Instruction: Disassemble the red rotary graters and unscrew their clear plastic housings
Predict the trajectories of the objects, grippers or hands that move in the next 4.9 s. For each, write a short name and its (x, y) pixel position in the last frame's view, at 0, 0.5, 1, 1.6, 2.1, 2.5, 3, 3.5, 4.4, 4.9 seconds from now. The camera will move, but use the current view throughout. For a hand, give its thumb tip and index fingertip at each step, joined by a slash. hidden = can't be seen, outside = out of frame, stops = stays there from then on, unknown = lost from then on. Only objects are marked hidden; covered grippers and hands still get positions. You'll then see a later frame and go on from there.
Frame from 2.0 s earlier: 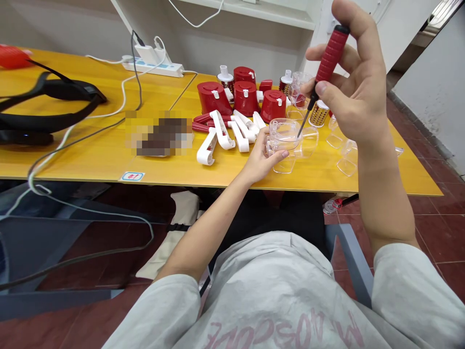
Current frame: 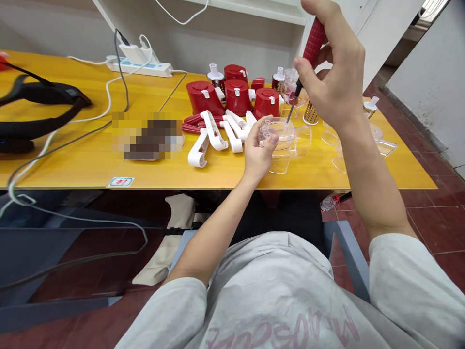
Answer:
red and black screwdriver: (307, 64) (303, 68) (301, 70) (312, 67) (303, 72) (297, 69) (290, 71) stops
clear plastic grater housing: (283, 142) (284, 141) (283, 139) (282, 127) (285, 134) stops
left hand: (275, 137)/(271, 118) (273, 137)/(272, 118) (269, 110)/(277, 107) (296, 143)/(277, 111) (283, 137)/(277, 117) (283, 138)/(272, 111) (281, 140)/(273, 111) stops
right hand: (304, 71)/(293, 5) (296, 71)/(285, 31) (297, 88)/outside (308, 65)/(312, 22) (300, 75)/(299, 8) (286, 60)/(278, 22) (288, 68)/(264, 24) (289, 46)/(282, 28) (285, 42)/(288, 21) (296, 50)/outside

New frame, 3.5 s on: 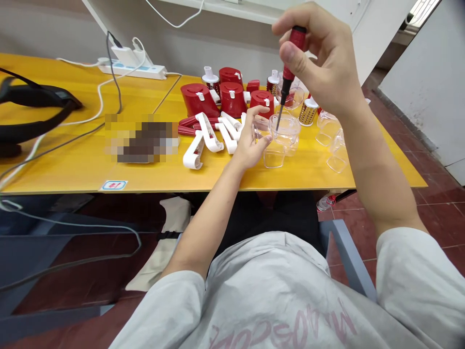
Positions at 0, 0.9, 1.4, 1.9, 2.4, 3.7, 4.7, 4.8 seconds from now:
right hand: (281, 52)/(274, 34) (277, 48)/(280, 29) (288, 55)/(286, 4) (287, 58)/(275, 12) (279, 63)/(277, 20) (278, 79)/(280, 7) (289, 80)/(289, 12) (282, 75)/(281, 28)

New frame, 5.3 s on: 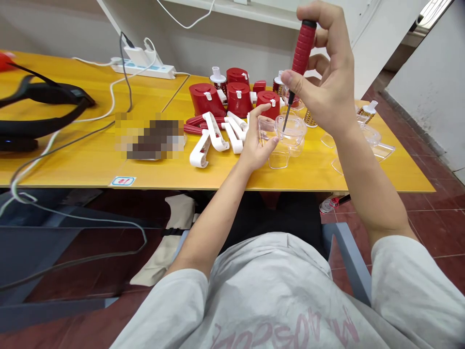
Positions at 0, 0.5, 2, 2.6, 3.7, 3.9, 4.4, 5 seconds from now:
right hand: (290, 78)/(294, 21) (299, 77)/(302, 1) (298, 79)/(306, 8) (292, 82)/(297, 17) (299, 95)/(302, 4) (300, 100)/(304, 2) (291, 88)/(295, 6) (301, 93)/outside

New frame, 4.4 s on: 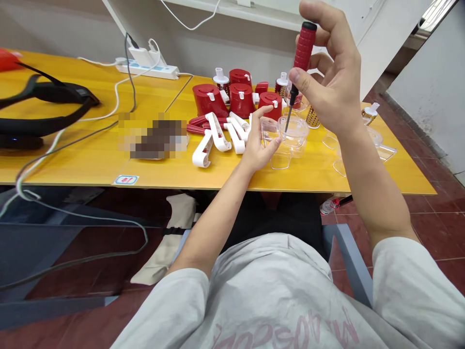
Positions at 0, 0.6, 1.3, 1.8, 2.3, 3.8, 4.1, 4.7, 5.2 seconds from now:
red and black screwdriver: (298, 77) (298, 77) (296, 77) (296, 76) (312, 65) (331, 106) (316, 133) (325, 136) (380, 72)
clear plastic grater housing: (286, 140) (286, 140) (286, 139) (286, 139) (286, 140) (284, 139) (287, 140) (294, 143) (296, 144)
left hand: (281, 143)/(273, 108) (281, 142)/(271, 108) (282, 146)/(273, 107) (281, 145)/(272, 107) (280, 146)/(272, 108) (260, 127)/(262, 128) (274, 135)/(269, 135) (282, 137)/(276, 135) (294, 155)/(280, 122)
right hand: (295, 90)/(300, 11) (304, 94)/(313, 1) (304, 96)/outside (306, 95)/outside (322, 75)/outside (316, 101)/(314, 90) (288, 147)/(292, 114) (299, 154)/(302, 113) (426, 5)/(404, 24)

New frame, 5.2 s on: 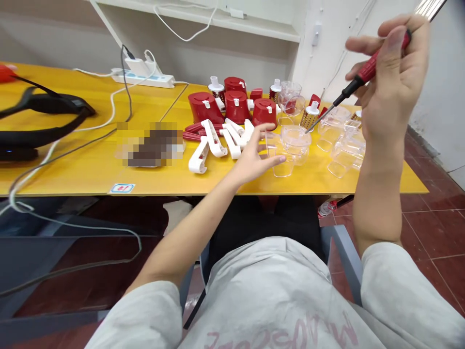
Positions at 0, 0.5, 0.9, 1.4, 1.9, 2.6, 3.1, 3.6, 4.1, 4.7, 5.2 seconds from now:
red and black screwdriver: (361, 79) (308, 91) (299, 89) (290, 87) (295, 85) (294, 85) (291, 85) (294, 87) (291, 85) stops
left hand: (287, 158)/(273, 126) (281, 165)/(265, 125) (282, 165)/(262, 124) (282, 165)/(263, 124) (280, 168)/(260, 125) unknown
right hand: (396, 20)/(379, 36) (310, 58)/(311, 50) (290, 63)/(293, 43) (283, 76)/(285, 36) (287, 74)/(292, 31) (285, 72)/(286, 33) (283, 74)/(282, 34) (279, 85)/(289, 34) (286, 87)/(297, 18) (286, 86)/(294, 25) (287, 84)/(292, 27)

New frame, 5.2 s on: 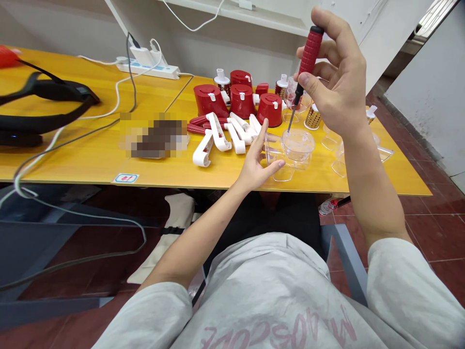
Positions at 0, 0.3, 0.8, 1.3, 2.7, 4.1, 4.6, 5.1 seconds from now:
left hand: (285, 164)/(267, 120) (285, 165)/(267, 120) (285, 164)/(267, 120) (285, 165)/(268, 121) (285, 165)/(267, 120) (283, 166)/(268, 120) (283, 166)/(269, 121) (295, 120)/(289, 119)
right hand: (299, 79)/(309, 19) (298, 80)/(310, 17) (294, 78)/(302, 22) (301, 78)/(311, 16) (304, 87)/(311, 6) (292, 95)/(305, 22) (299, 94)/(307, 11) (297, 91)/(299, 18)

